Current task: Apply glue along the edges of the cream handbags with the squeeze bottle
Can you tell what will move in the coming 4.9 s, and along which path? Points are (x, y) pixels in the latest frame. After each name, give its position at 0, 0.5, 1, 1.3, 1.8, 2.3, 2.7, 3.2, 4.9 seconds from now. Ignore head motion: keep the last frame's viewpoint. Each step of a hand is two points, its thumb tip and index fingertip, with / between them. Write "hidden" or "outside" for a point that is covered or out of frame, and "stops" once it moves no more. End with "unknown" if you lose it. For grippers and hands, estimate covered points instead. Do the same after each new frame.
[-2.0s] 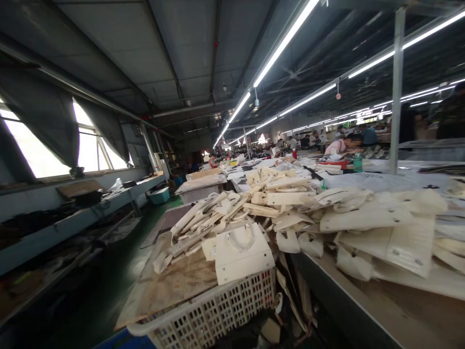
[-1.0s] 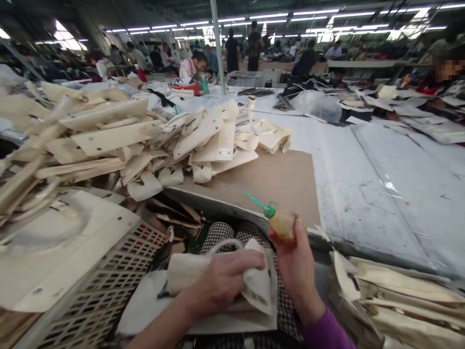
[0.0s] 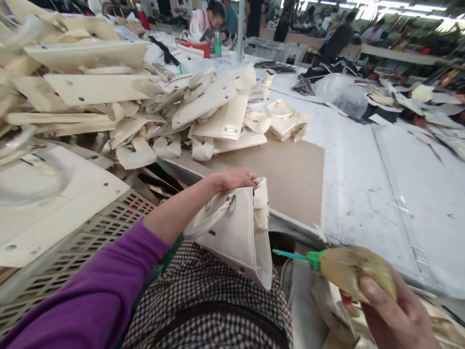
glue squeeze bottle with green nozzle: (354, 272) (356, 272) (344, 261) (345, 276) (349, 272) (361, 286) (349, 283) (351, 301) (330, 308)
cream handbag: (234, 231) (248, 239) (249, 240) (249, 238) (249, 240) (250, 241) (250, 240) (250, 243) (223, 287)
left hand: (255, 193)/(252, 196) (277, 211)/(269, 207) (278, 212)/(270, 209) (278, 214)/(271, 211) (278, 213)/(272, 211) (279, 214)/(272, 211) (279, 214)/(271, 211) (279, 218)/(273, 216) (240, 319)/(262, 325)
right hand: (367, 272)/(359, 254) (355, 273)/(357, 255) (343, 268)/(347, 244) (345, 280)/(343, 255) (348, 281)/(353, 253) (363, 298)/(361, 261) (348, 289)/(348, 261) (352, 302)/(349, 276) (334, 303)/(334, 294)

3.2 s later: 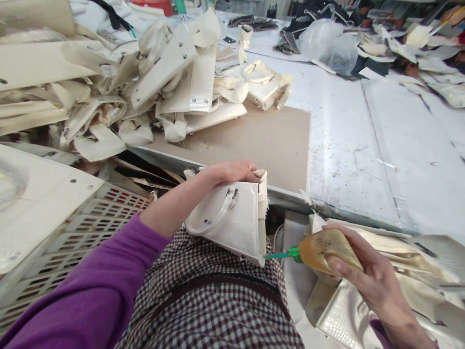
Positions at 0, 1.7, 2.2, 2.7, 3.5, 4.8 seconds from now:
glue squeeze bottle with green nozzle: (327, 253) (311, 262) (314, 267) (314, 269) (316, 274) (320, 307)
cream handbag: (231, 217) (200, 260) (203, 257) (201, 257) (198, 257) (201, 263)
left hand: (258, 189)/(253, 188) (219, 285)/(241, 286) (226, 276)/(237, 284) unknown
right hand: (327, 253)/(327, 232) (313, 257)/(316, 250) (314, 263)/(319, 254) (314, 266)/(317, 255) (317, 267)/(316, 258) (323, 294)/(316, 283)

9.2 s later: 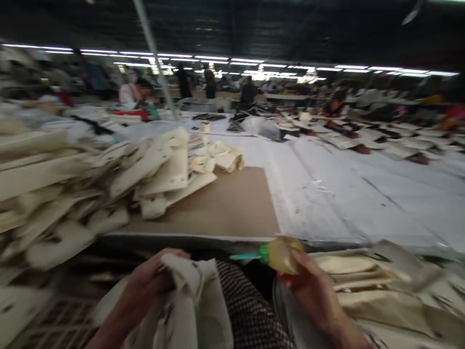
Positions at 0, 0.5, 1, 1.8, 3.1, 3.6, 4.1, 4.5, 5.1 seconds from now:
glue squeeze bottle with green nozzle: (283, 255) (291, 268) (275, 258) (278, 288) (277, 269) (284, 289) (291, 315) (297, 319) (295, 318)
cream handbag: hidden (184, 321) (193, 315) (193, 317) (196, 316) (195, 317) (190, 324) (183, 323) (179, 321)
right hand: (288, 253)/(280, 245) (288, 260)/(286, 249) (271, 257)/(276, 244) (274, 282)/(275, 267) (277, 273)/(277, 253) (285, 292)/(282, 269) (288, 307)/(290, 293) (293, 314)/(296, 298) (292, 315)/(293, 298)

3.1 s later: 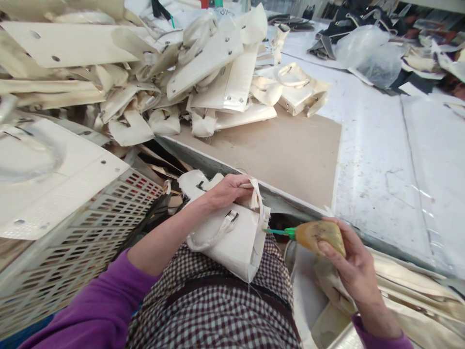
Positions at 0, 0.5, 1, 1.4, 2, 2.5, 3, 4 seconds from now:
glue squeeze bottle with green nozzle: (318, 238) (316, 256) (316, 278) (320, 284) (315, 280) (310, 273) (311, 277) (293, 271)
cream handbag: (227, 231) (226, 231) (222, 234) (218, 232) (216, 230) (216, 229) (217, 228) (182, 252)
left hand: (256, 194)/(256, 197) (255, 193)/(256, 197) (242, 199)/(250, 203) (232, 208)/(245, 212) (232, 214)/(243, 218) (233, 217)/(243, 218) (234, 221)/(243, 221) (195, 283)/(203, 271)
right hand: (318, 242)/(324, 223) (319, 260)/(320, 239) (320, 274)/(319, 261) (321, 281)/(323, 268) (317, 279)/(318, 264) (311, 275)/(316, 258) (312, 273)/(315, 263) (294, 267)/(299, 254)

